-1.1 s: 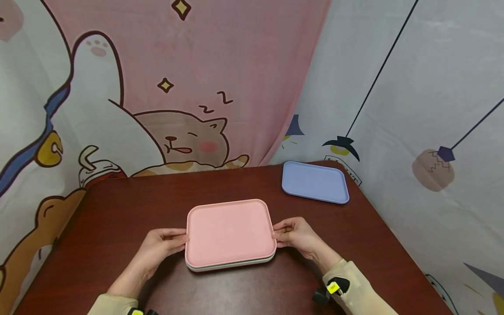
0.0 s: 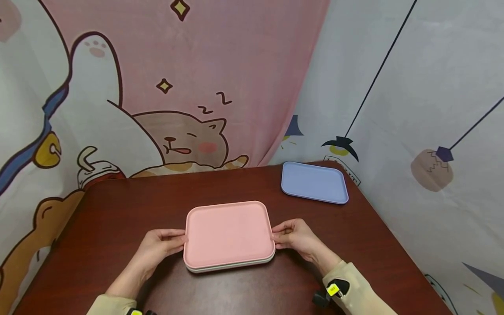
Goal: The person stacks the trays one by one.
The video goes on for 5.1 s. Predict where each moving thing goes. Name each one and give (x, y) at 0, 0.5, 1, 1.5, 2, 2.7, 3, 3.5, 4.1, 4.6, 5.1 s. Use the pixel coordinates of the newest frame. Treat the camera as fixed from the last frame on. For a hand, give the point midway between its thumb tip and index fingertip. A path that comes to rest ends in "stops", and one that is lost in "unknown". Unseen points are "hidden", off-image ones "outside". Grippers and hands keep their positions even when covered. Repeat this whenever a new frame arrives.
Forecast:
left hand: (192, 236) (191, 238) (191, 239) (187, 236) (193, 221) (208, 194) (220, 189) (238, 181) (258, 180) (279, 183) (284, 182)
right hand: (276, 236) (277, 237) (278, 238) (290, 218) (307, 202) (320, 197) (327, 193) (341, 190) (356, 195) (361, 197) (356, 196)

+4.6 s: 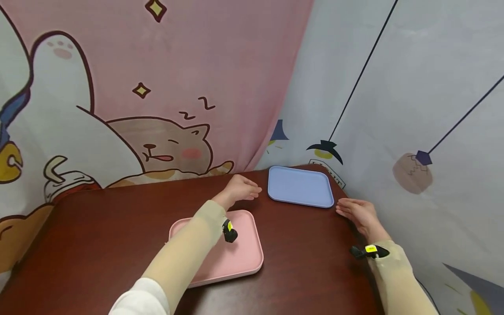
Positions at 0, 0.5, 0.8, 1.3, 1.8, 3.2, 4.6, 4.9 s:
blue tray: (300, 186) (300, 186) (300, 187) (300, 190) (299, 194) (286, 187) (257, 194) (252, 197)
left hand: (266, 189) (270, 187) (273, 188) (274, 190) (273, 193) (256, 186) (223, 195) (217, 199)
right hand: (346, 200) (342, 198) (342, 199) (342, 200) (339, 205) (329, 202) (304, 201) (300, 203)

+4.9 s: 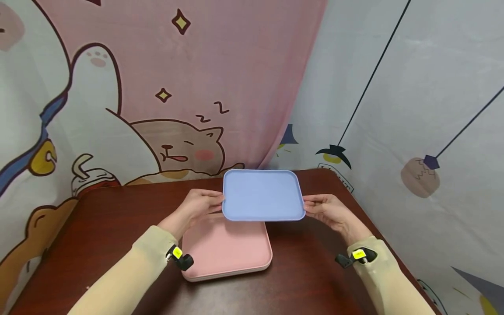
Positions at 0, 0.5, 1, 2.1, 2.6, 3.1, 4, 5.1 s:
blue tray: (263, 195) (254, 197) (246, 199) (232, 208) (228, 213) (227, 218) (226, 227) (225, 236)
left hand: (229, 198) (220, 201) (210, 204) (193, 214) (190, 220) (188, 226) (188, 235) (187, 243)
right hand: (308, 204) (301, 205) (294, 205) (281, 212) (278, 216) (276, 223) (275, 232) (272, 241)

